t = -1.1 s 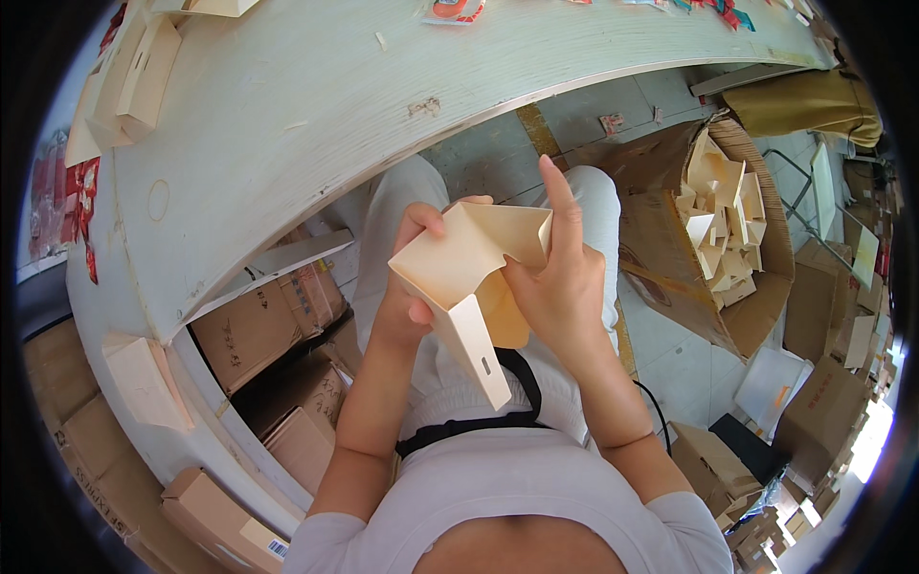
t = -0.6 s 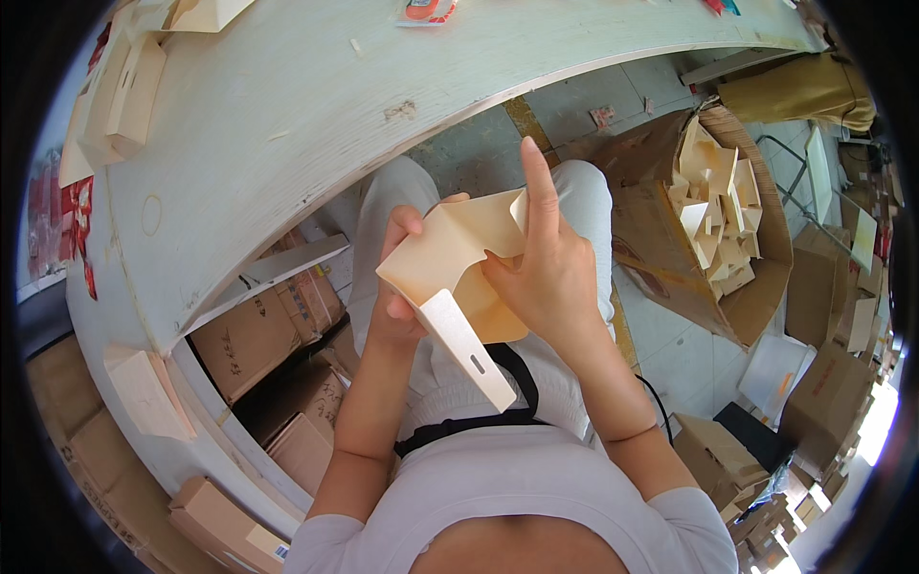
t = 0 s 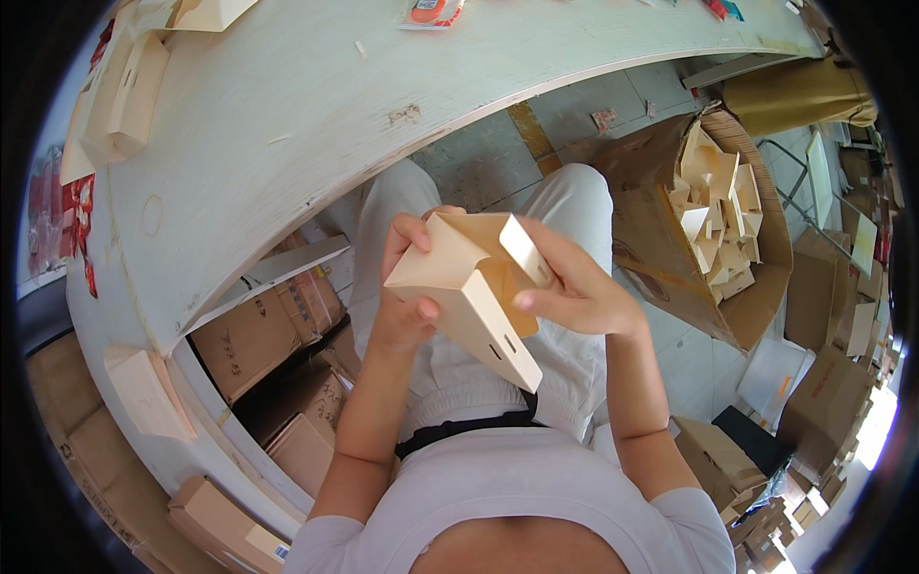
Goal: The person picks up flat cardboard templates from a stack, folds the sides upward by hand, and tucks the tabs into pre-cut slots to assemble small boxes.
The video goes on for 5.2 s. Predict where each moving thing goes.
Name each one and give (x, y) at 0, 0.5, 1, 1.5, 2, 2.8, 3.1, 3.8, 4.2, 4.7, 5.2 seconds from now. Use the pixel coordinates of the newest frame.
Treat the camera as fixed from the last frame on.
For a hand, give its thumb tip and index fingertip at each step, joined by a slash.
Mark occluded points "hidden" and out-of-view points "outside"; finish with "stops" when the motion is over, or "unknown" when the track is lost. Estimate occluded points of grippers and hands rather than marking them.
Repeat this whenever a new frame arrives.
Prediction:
cream cardboard box: (468, 286) (467, 273) (467, 263) (463, 276) (457, 262) (471, 290) (441, 281) (455, 270) (458, 270) (457, 272) (447, 289)
left hand: (440, 314)/(427, 240) (469, 302)/(426, 250) (479, 317)/(431, 259) (405, 291)/(381, 254) (375, 248)/(394, 210) (382, 240)/(424, 256) (359, 236)/(397, 249) (355, 250)/(391, 250) (347, 267)/(392, 262) (336, 291)/(389, 277) (324, 304)/(385, 285)
right hand: (505, 285)/(494, 205) (544, 307)/(548, 241) (514, 308)/(525, 306) (507, 325)/(542, 282) (490, 305)/(520, 262) (475, 314)/(502, 273) (461, 349)/(525, 237) (437, 324)/(539, 199) (453, 316)/(521, 205) (465, 327)/(477, 295) (454, 357)/(488, 322)

